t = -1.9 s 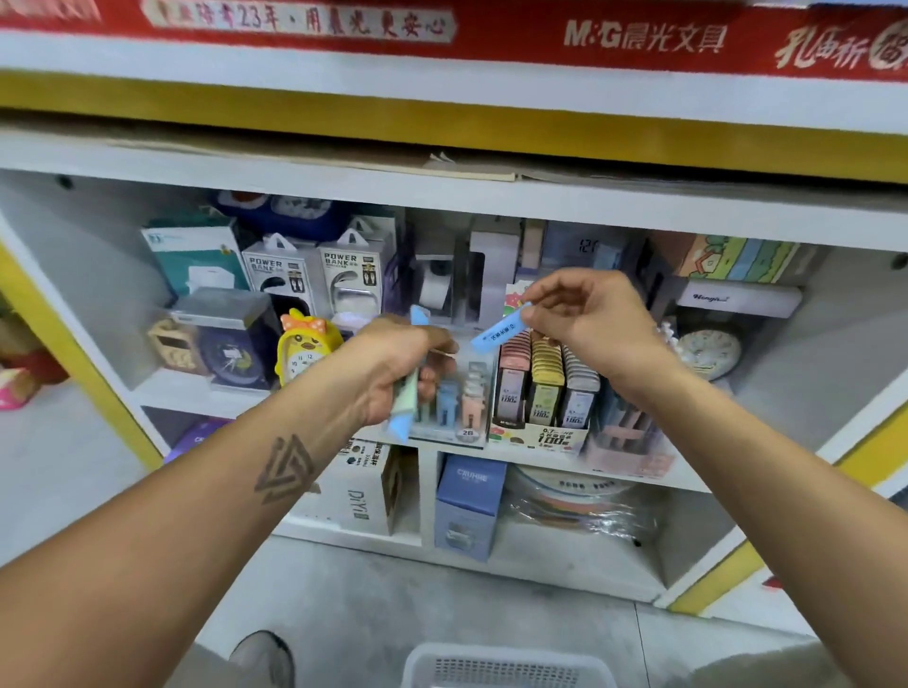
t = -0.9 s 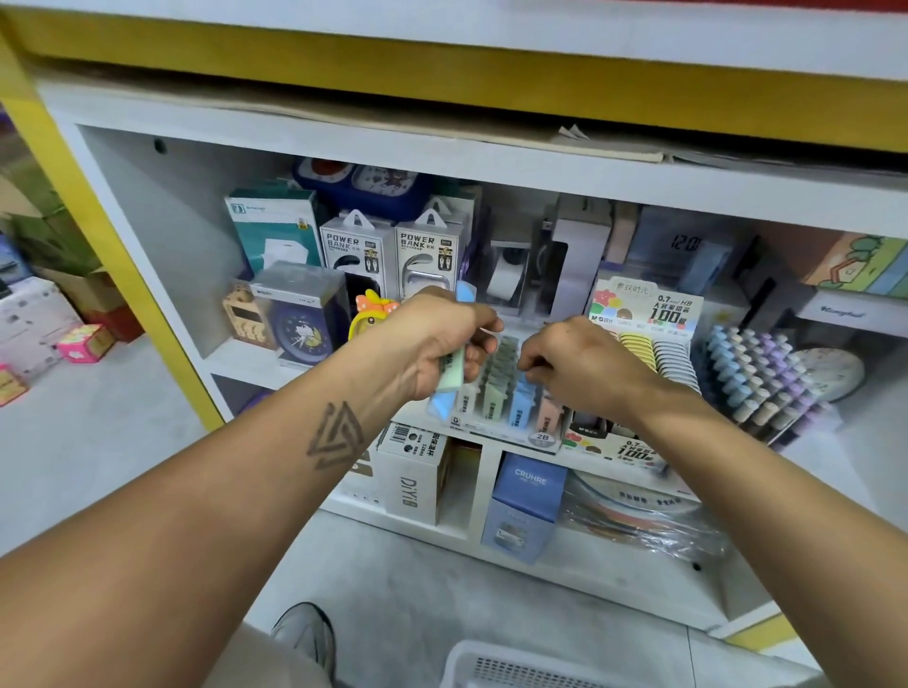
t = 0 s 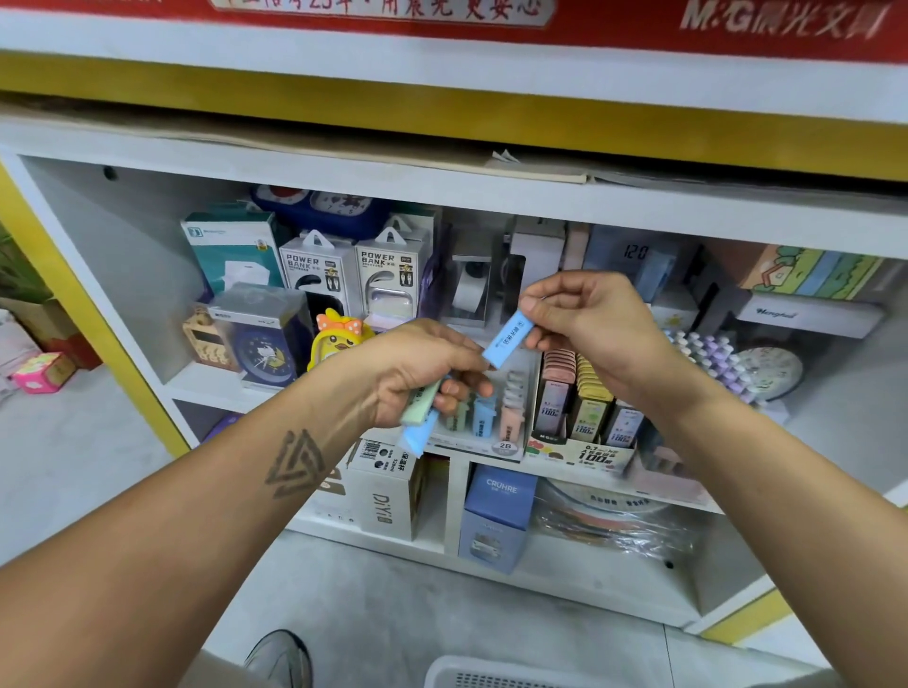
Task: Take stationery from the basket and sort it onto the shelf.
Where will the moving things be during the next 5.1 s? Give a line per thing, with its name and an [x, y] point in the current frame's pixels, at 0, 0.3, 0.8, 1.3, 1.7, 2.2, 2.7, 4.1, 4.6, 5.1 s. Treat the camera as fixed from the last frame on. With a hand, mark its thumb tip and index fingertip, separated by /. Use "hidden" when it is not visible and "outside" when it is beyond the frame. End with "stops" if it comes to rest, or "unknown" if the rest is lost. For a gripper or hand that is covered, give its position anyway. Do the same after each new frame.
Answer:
blue pencil lead case: [506, 340] [509, 342] [487, 384] hidden hidden hidden hidden hidden hidden hidden
green pencil lead case: [420, 404] [418, 389] [414, 384] [421, 387] [436, 380] [473, 338] [494, 318] hidden hidden hidden
blue pencil lead case: [417, 434] [415, 422] [412, 418] [419, 418] [450, 397] [429, 383] hidden [440, 318] [485, 323] [487, 363]
left hand: [487, 372]/[491, 373] [458, 348]/[459, 346] [450, 340]/[450, 338] [448, 336]/[456, 337] [436, 309]/[451, 309] [449, 295]/[464, 321] [429, 377]/[455, 360] [429, 277]/[436, 284] [451, 326]/[466, 329] [462, 407]/[483, 378]
right hand: [524, 308]/[523, 305] [521, 320]/[516, 318] [493, 368]/[491, 374] [501, 372]/[482, 373] [441, 370]/[453, 366] [474, 357]/[476, 290] [499, 307]/[498, 298] [453, 353]/[448, 345] [514, 310]/[507, 300] [493, 356]/[496, 353]

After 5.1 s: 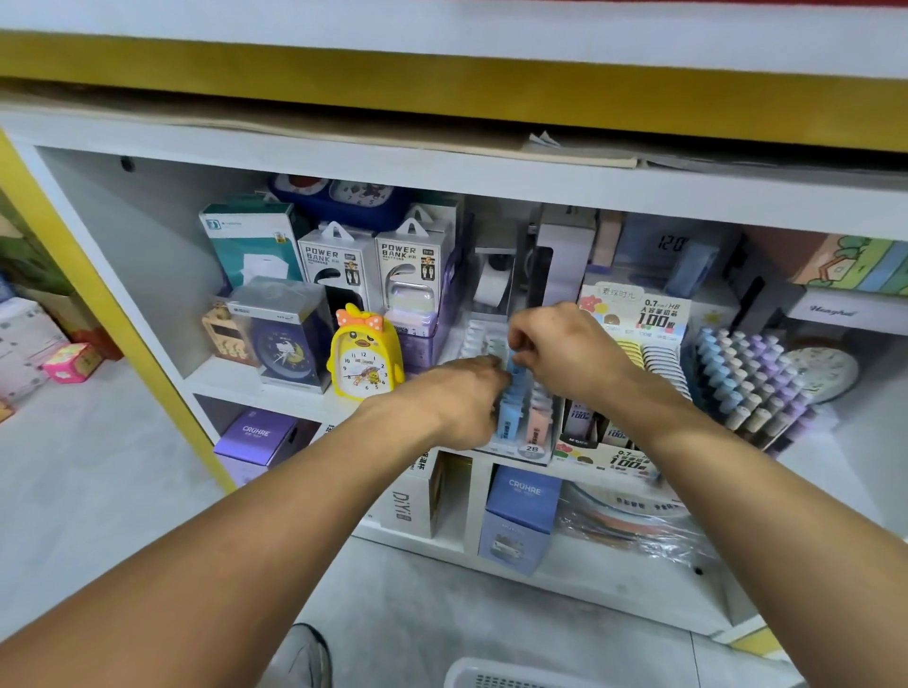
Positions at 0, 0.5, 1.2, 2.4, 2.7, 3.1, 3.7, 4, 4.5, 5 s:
blue pencil lead case: hidden hidden outside outside outside outside outside [565, 680] [602, 494] [643, 452]
blue pencil lead case: hidden hidden outside outside outside outside [562, 678] [579, 626] [610, 433] [645, 394]
green pencil lead case: hidden hidden outside hidden hidden hidden outside outside [713, 590] [770, 505]
white pencil lead case: hidden hidden outside hidden hidden hidden outside outside [641, 565] [700, 495]
slim pale mechanical pencil: hidden hidden outside outside outside outside [599, 667] [640, 639] [779, 475] outside
left hand: [487, 409]/[508, 377] [478, 411]/[501, 382] [508, 672]/[507, 663] outside outside outside outside [611, 663]/[623, 654] [651, 473]/[649, 466] [693, 429]/[691, 423]
right hand: [520, 354]/[523, 352] [538, 366]/[516, 363] outside outside outside outside outside outside/[583, 685] [750, 465]/[737, 454] outside

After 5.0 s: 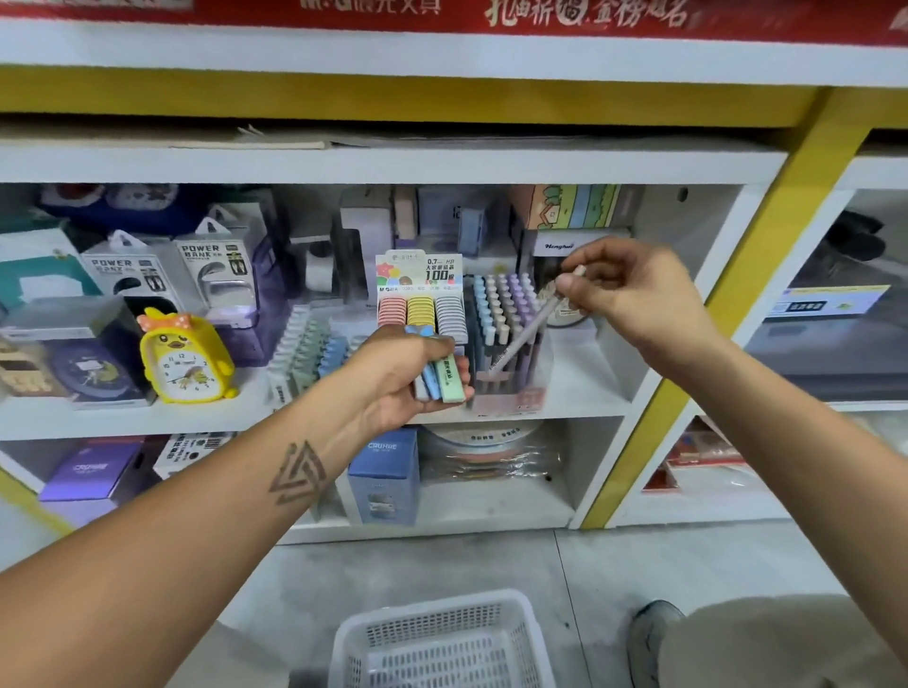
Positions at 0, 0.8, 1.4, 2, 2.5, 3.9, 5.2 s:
blue pencil lead case: [430, 379] [442, 370] [415, 346] [253, 315] [240, 344] [257, 353] [276, 335]
blue pencil lead case: [420, 332] [429, 324] [397, 297] [264, 306] [256, 326] [281, 321] hidden
green pencil lead case: [448, 376] [465, 365] [422, 338] [304, 283] [287, 281] hidden hidden
white pencil lead case: [420, 386] [433, 375] [386, 353] [217, 320] [195, 346] [204, 350] [227, 341]
slim pale mechanical pencil: [532, 326] [546, 353] hidden hidden hidden hidden hidden
left hand: [455, 350]/[455, 346] [467, 341]/[464, 338] [439, 307]/[435, 303] [263, 291]/[271, 289] [254, 314]/[248, 311] [278, 332]/[271, 315] [273, 314]/[290, 315]
right hand: [568, 279]/[567, 264] [549, 333]/[550, 332] [427, 322]/[431, 288] [364, 272]/[360, 262] [344, 271]/[337, 261] [288, 271]/[286, 279] [339, 321]/[331, 320]

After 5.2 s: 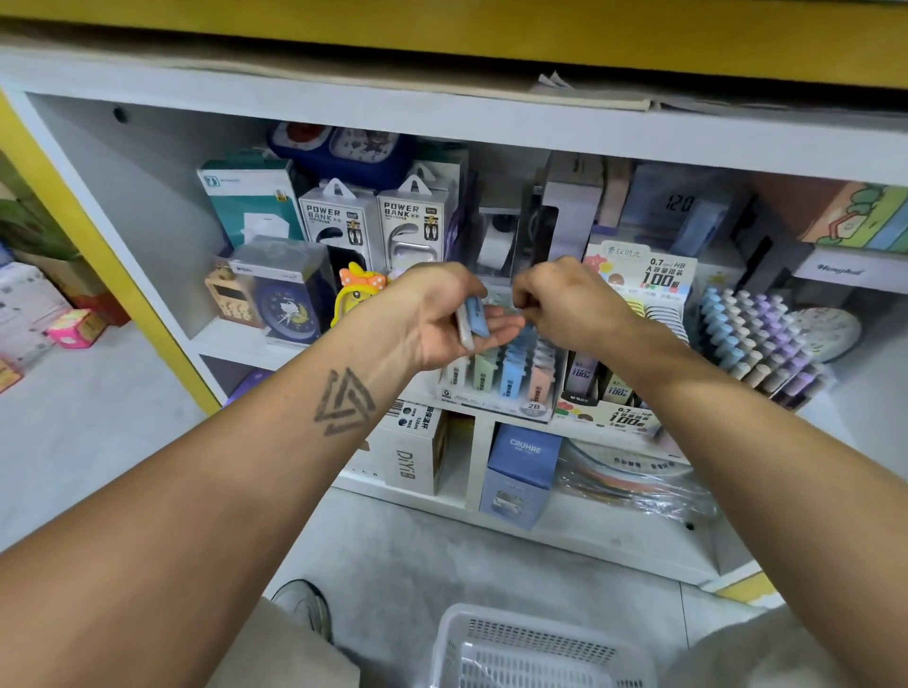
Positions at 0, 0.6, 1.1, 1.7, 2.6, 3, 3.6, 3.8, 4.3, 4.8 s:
blue pencil lead case: [477, 318] [466, 305] [519, 303] [524, 311] hidden hidden hidden hidden hidden hidden
white pencil lead case: [464, 328] [450, 327] [469, 330] [470, 320] [507, 314] [556, 299] hidden hidden hidden hidden
left hand: [484, 297]/[500, 300] [468, 302]/[486, 296] [500, 310]/[517, 316] [470, 302]/[490, 297] [516, 302]/[508, 281] [513, 348]/[525, 313] [499, 366]/[511, 343] [499, 367]/[509, 346] [498, 365]/[514, 343] [546, 338]/[540, 306]
right hand: [532, 311]/[524, 309] [536, 312]/[515, 309] [516, 262]/[522, 274] [547, 299]/[536, 293] [518, 274]/[511, 269] [573, 289]/[557, 286] [563, 309]/[548, 312] [572, 308]/[554, 310] [562, 317]/[548, 319] [593, 274]/[563, 270]

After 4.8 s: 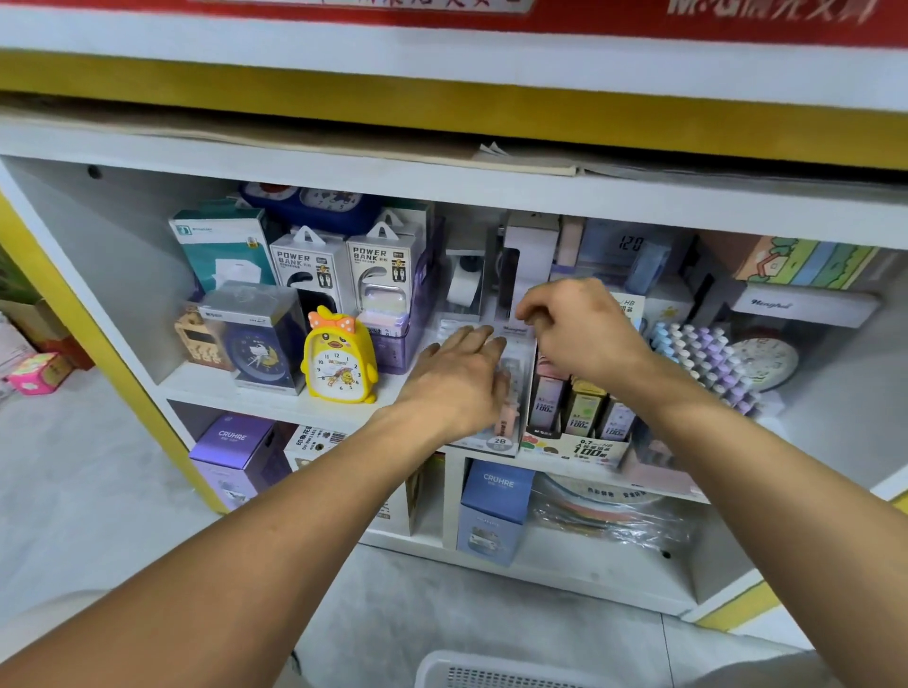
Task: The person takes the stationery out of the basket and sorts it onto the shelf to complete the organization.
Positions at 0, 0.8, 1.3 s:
left hand: [506, 375]/[500, 343] [533, 352]/[523, 319] [645, 391]/[626, 336]
right hand: [546, 314]/[520, 310] [620, 316]/[620, 277] [659, 386]/[685, 329]

